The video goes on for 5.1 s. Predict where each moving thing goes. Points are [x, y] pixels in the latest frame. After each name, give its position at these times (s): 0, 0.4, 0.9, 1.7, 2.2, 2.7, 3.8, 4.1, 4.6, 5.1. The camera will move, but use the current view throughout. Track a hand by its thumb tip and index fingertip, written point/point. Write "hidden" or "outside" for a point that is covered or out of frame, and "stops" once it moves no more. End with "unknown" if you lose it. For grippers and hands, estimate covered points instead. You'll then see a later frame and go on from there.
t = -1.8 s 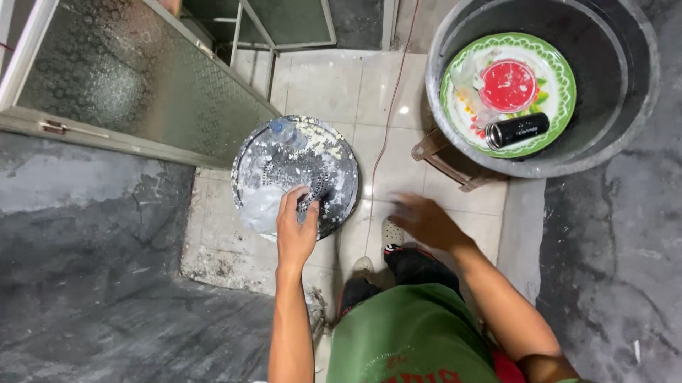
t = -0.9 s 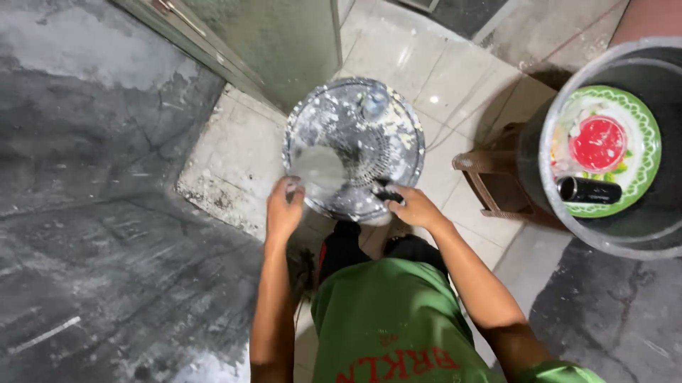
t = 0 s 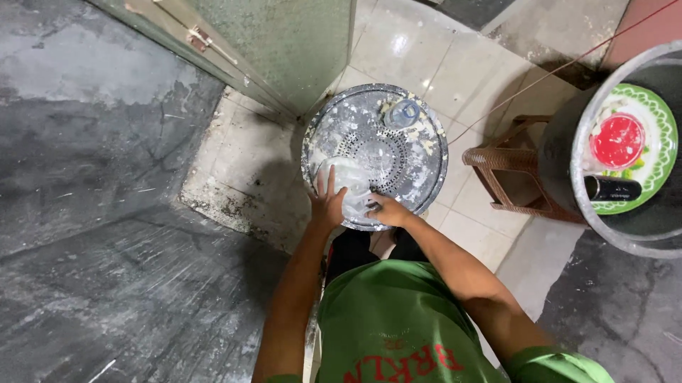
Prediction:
clear plastic bottle: [402, 114] [402, 114] [402, 119] [400, 173] [401, 176] [417, 185] [418, 177] [429, 169] [441, 160] [477, 177]
translucent plastic bag: [345, 185] [343, 180] [342, 181] [350, 181] [358, 180] [363, 169] [352, 174] stops
left hand: [339, 207]/[344, 191] [342, 200]/[340, 181] [343, 198]/[342, 180] [338, 200]/[341, 193] [348, 196]/[350, 184] [356, 187]/[353, 183] [412, 201]/[408, 158] [428, 195]/[427, 154] [458, 195]/[442, 156] [506, 212]/[487, 174]
right hand: [367, 216]/[364, 199] [399, 173]/[400, 163] [406, 128]/[412, 109] [401, 180]/[409, 164] [399, 186]/[411, 164] [417, 190]/[424, 171] [421, 179]/[428, 166] [429, 176]/[439, 159] [452, 197]/[456, 153] [508, 215]/[497, 176]

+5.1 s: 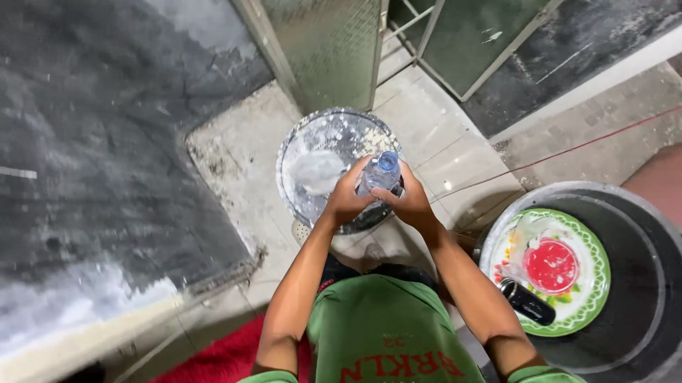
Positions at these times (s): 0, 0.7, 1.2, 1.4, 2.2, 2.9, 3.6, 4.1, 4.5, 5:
clear plastic bottle: [380, 174] [301, 242] [207, 326] [171, 355] outside outside outside outside outside outside
red fuzzy curtain: [218, 360] [218, 360] [218, 360] outside outside outside outside outside outside outside
left hand: [378, 194]/[376, 157] [308, 260]/[289, 229] [195, 331]/[174, 318] [150, 369]/[135, 364] outside outside outside outside outside outside
right hand: [375, 191]/[382, 161] [302, 261]/[299, 223] [215, 346]/[201, 311] [179, 376]/[161, 340] outside outside outside outside outside outside

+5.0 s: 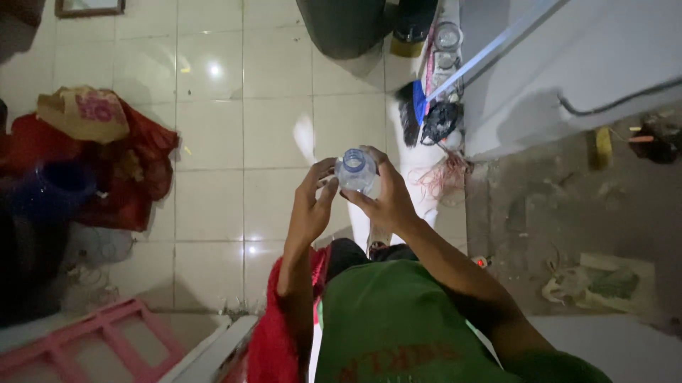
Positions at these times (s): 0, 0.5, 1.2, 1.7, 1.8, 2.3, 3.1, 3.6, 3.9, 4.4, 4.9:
clear plastic bottle: [356, 171] [357, 27] outside outside outside outside outside outside outside outside outside
red fuzzy curtain: [272, 335] [248, 123] hidden hidden hidden hidden hidden hidden hidden hidden hidden
left hand: [334, 181]/[334, 163] [336, 32]/[339, 16] outside outside outside outside outside outside stops
right hand: [345, 194]/[363, 151] [347, 36]/[364, 0] outside outside outside outside outside outside outside outside outside

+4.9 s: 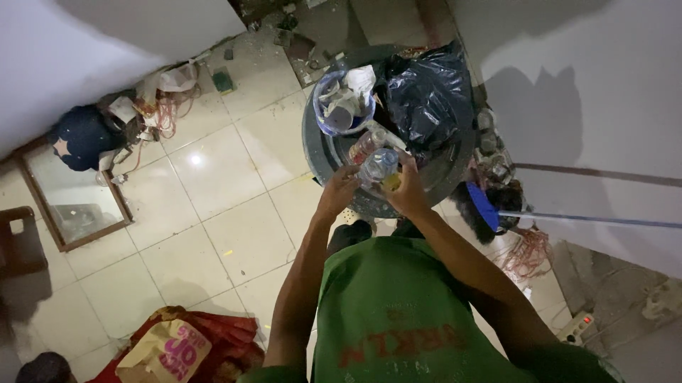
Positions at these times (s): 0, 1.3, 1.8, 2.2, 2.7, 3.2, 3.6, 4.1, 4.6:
left hand: [358, 181]/[358, 168] [389, 208]/[391, 205] [502, 274]/[502, 273] [582, 370]/[579, 368] outside outside outside outside outside
right hand: [379, 184]/[396, 152] [421, 216]/[445, 192] [533, 315]/[544, 302] outside outside outside outside outside outside

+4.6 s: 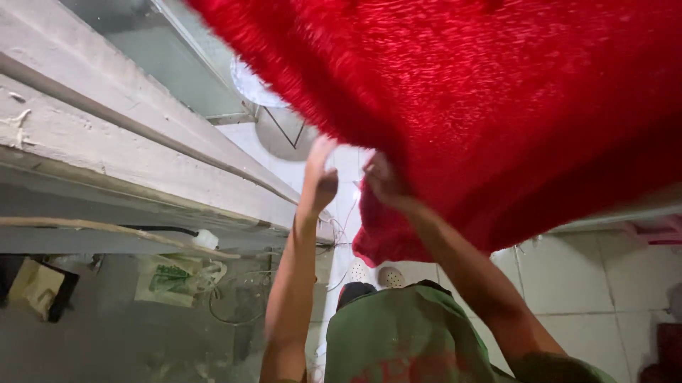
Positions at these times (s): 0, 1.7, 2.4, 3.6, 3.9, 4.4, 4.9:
red fuzzy curtain: [469, 117] [566, 193] [493, 151] hidden hidden hidden hidden
left hand: [328, 169]/[342, 138] [292, 60]/[289, 47] outside outside [242, 19]/[240, 17] [255, 47]/[251, 34] [243, 37]/[238, 35]
right hand: [366, 168]/[364, 162] [558, 20]/[566, 8] outside outside outside [267, 34]/[259, 24] [270, 30]/[268, 30]

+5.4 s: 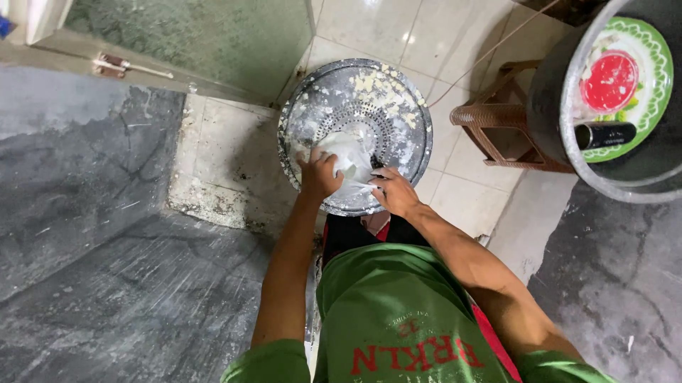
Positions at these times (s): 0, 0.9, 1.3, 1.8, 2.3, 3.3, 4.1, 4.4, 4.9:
translucent plastic bag: [346, 162] [345, 162] [344, 159] [354, 158] [365, 118] [365, 120] [380, 122] stops
left hand: [337, 172]/[334, 157] [329, 161]/[325, 142] [335, 157]/[333, 142] [359, 173]/[360, 154] [359, 146]/[356, 134] [352, 134]/[343, 115] [558, 126]/[562, 116] [636, 122]/[644, 114] [646, 111]/[648, 104]
right hand: [375, 192]/[370, 183] [379, 184]/[375, 177] [375, 175]/[370, 164] [373, 170]/[367, 161] [399, 122]/[393, 116] [453, 182]/[455, 169] [614, 176]/[616, 164] outside outside

